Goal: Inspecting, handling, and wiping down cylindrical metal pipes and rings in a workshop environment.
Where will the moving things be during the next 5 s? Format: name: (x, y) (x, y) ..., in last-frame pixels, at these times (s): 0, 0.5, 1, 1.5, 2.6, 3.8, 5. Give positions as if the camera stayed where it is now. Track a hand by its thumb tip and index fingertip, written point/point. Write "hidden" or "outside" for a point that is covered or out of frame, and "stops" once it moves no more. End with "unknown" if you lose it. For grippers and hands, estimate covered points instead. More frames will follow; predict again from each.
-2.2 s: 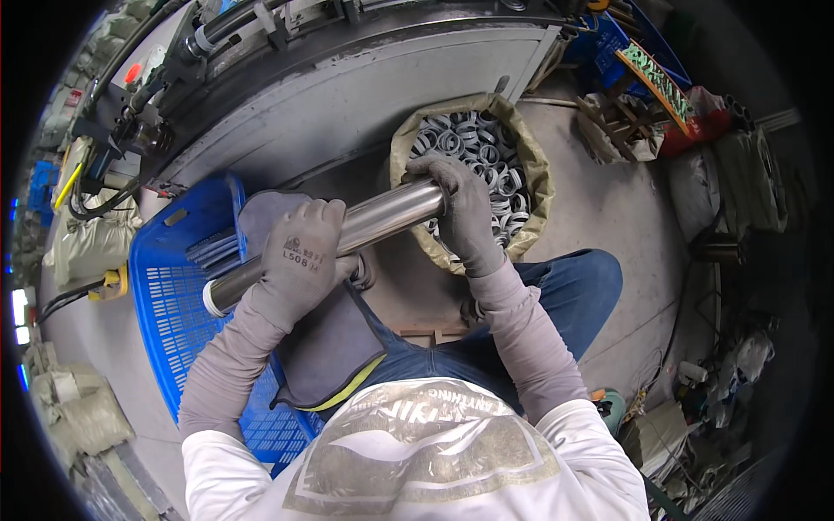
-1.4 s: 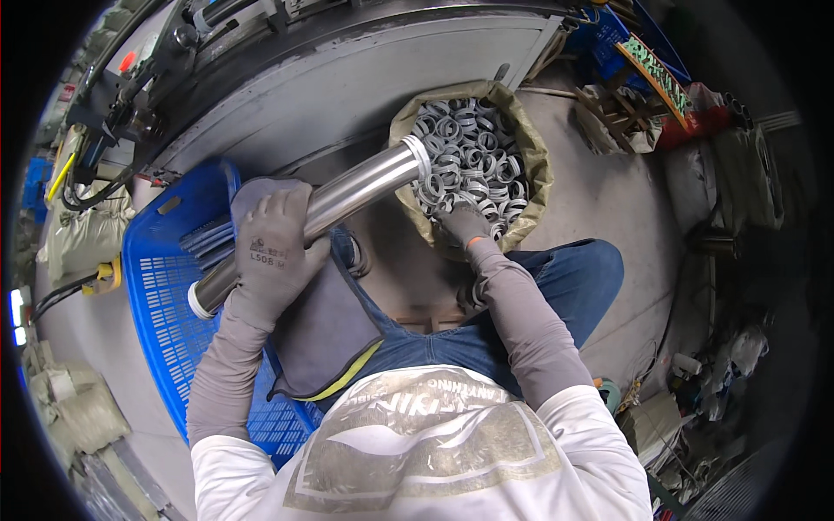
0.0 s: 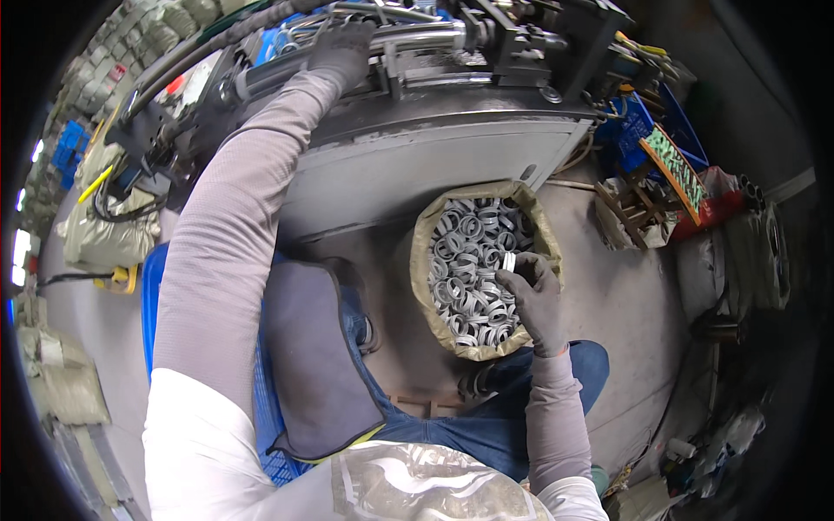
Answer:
steel pipe: (349, 46) (326, 63) stops
steel pipe: hidden (252, 311) (263, 323) hidden (329, 322) (337, 316) (354, 317)
gray plastic ring: (242, 86) hidden hidden hidden hidden (261, 94) (261, 94)
gray plastic ring: (508, 264) (521, 271) (489, 276) (447, 281) (425, 306) (224, 355) (236, 346)
gray plastic ring: hidden hidden hidden hidden hidden (458, 277) (463, 296)
left hand: (367, 51)/(378, 31) (244, 296)/(243, 284) (298, 315)/(295, 308) (280, 360)/(279, 358) (383, 334)/(388, 291) (358, 328)/(361, 285) (374, 334)/(375, 293)
right hand: (506, 280)/(511, 268) (522, 275)/(523, 264) (488, 277)/(489, 261) (458, 270)/(448, 252) (434, 283)/(420, 277) (448, 297)/(452, 283) (457, 280)/(448, 269)

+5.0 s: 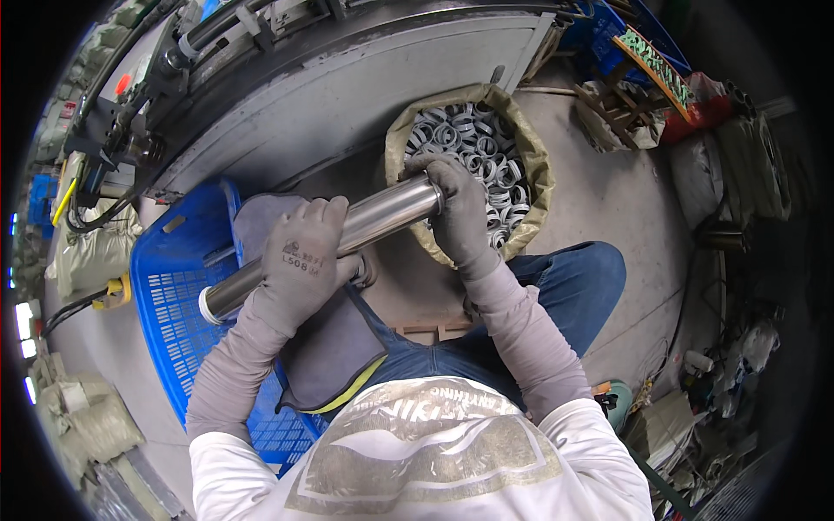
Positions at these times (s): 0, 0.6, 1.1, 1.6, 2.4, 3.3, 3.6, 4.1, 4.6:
steel pipe: (323, 242) (293, 239) (297, 244) (271, 79) hidden (240, 12) stops
steel pipe: hidden hidden hidden (250, 401) hidden (302, 393) (234, 352) (284, 269) (293, 263)
gray plastic ring: (208, 306) (208, 334) (202, 332) (150, 161) hidden hidden hidden hidden hidden
gray plastic ring: (437, 194) (392, 167) (401, 175) (412, 27) hidden hidden hidden hidden hidden
gray plastic ring: hidden hidden (492, 164) (513, 147) (506, 152) (486, 168) (441, 187) (398, 217) (397, 221)
left hand: (350, 258)/(341, 211) (320, 256)/(309, 205) (309, 268)/(293, 214) (286, 97)/(284, 41) (242, 92)/(242, 57) (334, 374)/(325, 367) (250, 335)/(242, 324) (346, 255)/(329, 231) (367, 252)/(358, 225)
right hand: (425, 177)/(414, 168) (483, 172)/(500, 178) (471, 169)/(482, 154) (535, 149)/(506, 113) (517, 154)/(503, 136) (469, 185)/(473, 156) (449, 159)/(430, 155) (385, 216)/(369, 195) (387, 214)/(377, 197)

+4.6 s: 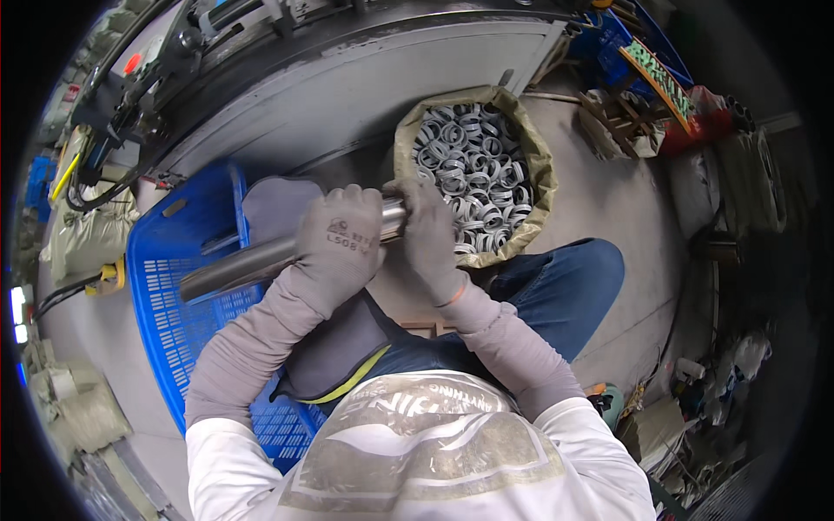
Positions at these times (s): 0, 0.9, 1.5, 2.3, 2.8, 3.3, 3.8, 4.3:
steel pipe: (302, 247) (473, 52) (332, 218) (343, 225) (310, 207) (309, 204) (286, 17) outside
gray plastic ring: (407, 212) (288, 261) (214, 298) (216, 282) (209, 305) (210, 297) (149, 120) (191, 39)
gray plastic ring: hidden hidden (469, 168) (448, 194) (414, 135) (425, 133) outside outside
gray plastic ring: hidden hidden hidden hidden hidden (450, 178) (508, 154) (488, 166)
left hand: (374, 243)/(367, 214) (321, 127)/(297, 83) (337, 239)/(329, 196) (361, 250)/(350, 211) (322, 232)/(307, 182) (324, 234)/(305, 186) (306, 42)/outside outside
right hand: (396, 205)/(388, 187) (470, 209)/(470, 213) (480, 168)/(469, 168) (446, 171)/(430, 167) (449, 167)/(454, 152) (438, 193)/(446, 184) (507, 172)/(499, 154) (491, 182)/(484, 149)

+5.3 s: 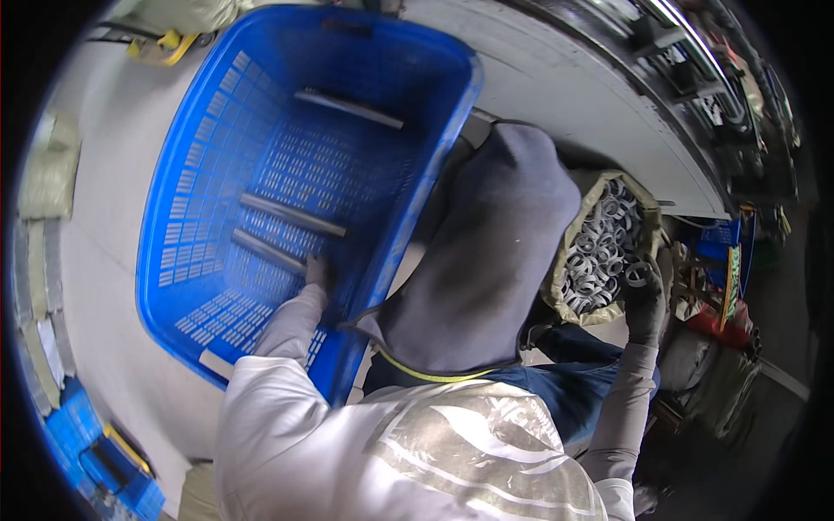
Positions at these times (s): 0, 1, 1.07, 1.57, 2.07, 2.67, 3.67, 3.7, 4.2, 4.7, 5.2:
steel pipe: (280, 257) (613, 264) (617, 265) (606, 262) (762, 338) (641, 265) (634, 273) (633, 272) (622, 232) (617, 228) (648, 216)
gray plastic ring: (637, 275) (641, 287) (643, 289) (612, 275) (677, 301) (490, 204) (508, 187) (505, 186) (470, 208) (471, 207) (518, 163)
gray plastic ring: hidden hidden hidden hidden hidden (598, 267) (655, 296) (654, 296) (688, 255) (687, 253) (710, 257)
gray plastic ring: hidden hidden hidden hidden hidden hidden hidden hidden hidden (624, 249) (662, 274)
left hand: (337, 265)/(336, 257) (579, 273)/(602, 249) (581, 274)/(606, 251) (568, 267)/(592, 243) (702, 209)/(701, 193) (579, 247)/(616, 212) (574, 269)/(615, 235) (572, 267)/(614, 234) (575, 233)/(609, 190) (573, 237)/(606, 192) (606, 207)/(642, 170)
right hand: (630, 278)/(634, 274) (636, 270)/(634, 251) (640, 272)/(636, 252) (627, 260)/(613, 243) (655, 258)/(638, 240) (589, 258)/(587, 256) (659, 276)/(649, 263) (660, 276)/(647, 262) (592, 257)/(608, 250) (615, 260)/(633, 241) (655, 286)/(667, 266)

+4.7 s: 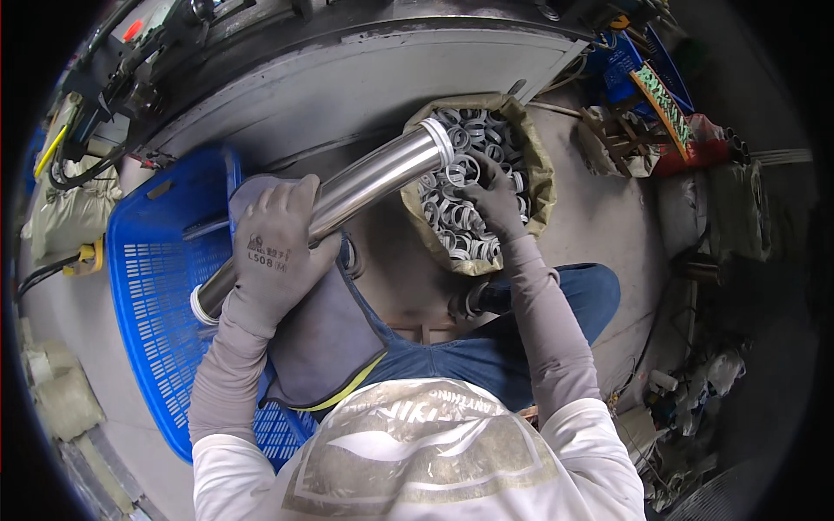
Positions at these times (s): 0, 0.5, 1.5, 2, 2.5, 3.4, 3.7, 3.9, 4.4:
steel pipe: (319, 208) (321, 175) outside stops
steel pipe: hidden hidden hidden (223, 326) (251, 330) (332, 242) (335, 242) (339, 244) (648, 141)
gray plastic ring: (202, 306) (186, 267) hidden hidden hidden outside stops
gray plastic ring: (438, 141) (463, 115) outside hidden hidden hidden hidden hidden hidden
gray plastic ring: (461, 171) (500, 166) (516, 177) (536, 180) (498, 188) (443, 203) (436, 210) (436, 204) (435, 182)
left hand: (327, 236)/(313, 178) (321, 191)/(315, 129) (491, 202)/(524, 157) (218, 230)/(206, 211) (269, 323)/(262, 312) (361, 256)/(371, 197) (370, 246)/(374, 209) (377, 242)/(385, 195) (365, 78)/(346, 32)
right hand: (458, 190)/(467, 155) (496, 185)/(505, 152) (510, 188)/(498, 167) (516, 189)/(517, 167) (496, 168)/(484, 164) (432, 202)/(427, 172) (437, 195)/(427, 174) (427, 186)/(421, 172) (483, 171)/(471, 176)

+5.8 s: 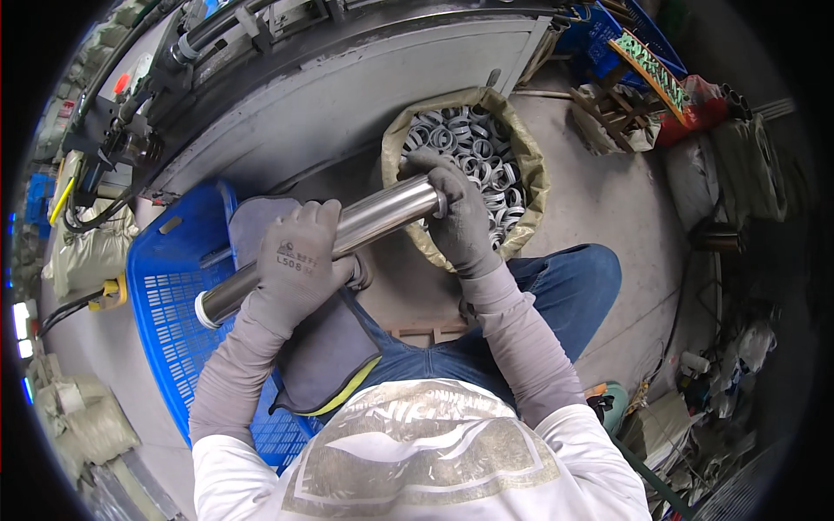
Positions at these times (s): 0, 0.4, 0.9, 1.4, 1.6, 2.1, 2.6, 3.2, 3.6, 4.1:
steel pipe: (319, 245) (321, 246) (298, 252) (294, 255) (276, 214) outside outside outside hidden hidden
steel pipe: (216, 257) (216, 257) (216, 257) (216, 257) hidden hidden hidden (236, 262) (228, 264) (211, 268)
gray plastic ring: (205, 310) (205, 306) (191, 327) (199, 341) (171, 301) (178, 52) hidden hidden hidden hidden
gray plastic ring: (438, 197) (437, 199) (411, 191) (399, 181) (404, 139) outside hidden hidden hidden hidden
gray plastic ring: hidden hidden hidden hidden hidden (491, 160) (494, 160) (467, 188) (412, 178) (408, 189)
left hand: (344, 257)/(331, 218) (348, 263)/(335, 227) (328, 264)/(323, 211) (300, 277)/(293, 226) (274, 243)/(262, 188) outside (204, 147)/(205, 125) (266, 251)/(260, 240) (282, 287)/(278, 288) (218, 281)/(198, 248)
right hand: (410, 196)/(416, 161) (412, 194)/(409, 170) (467, 162)/(469, 155) (478, 218)/(489, 209) (469, 216)/(480, 203) (479, 180)/(481, 167) (488, 172)/(479, 141) (467, 185)/(464, 166) (407, 180)/(414, 154) (400, 169)/(390, 172)

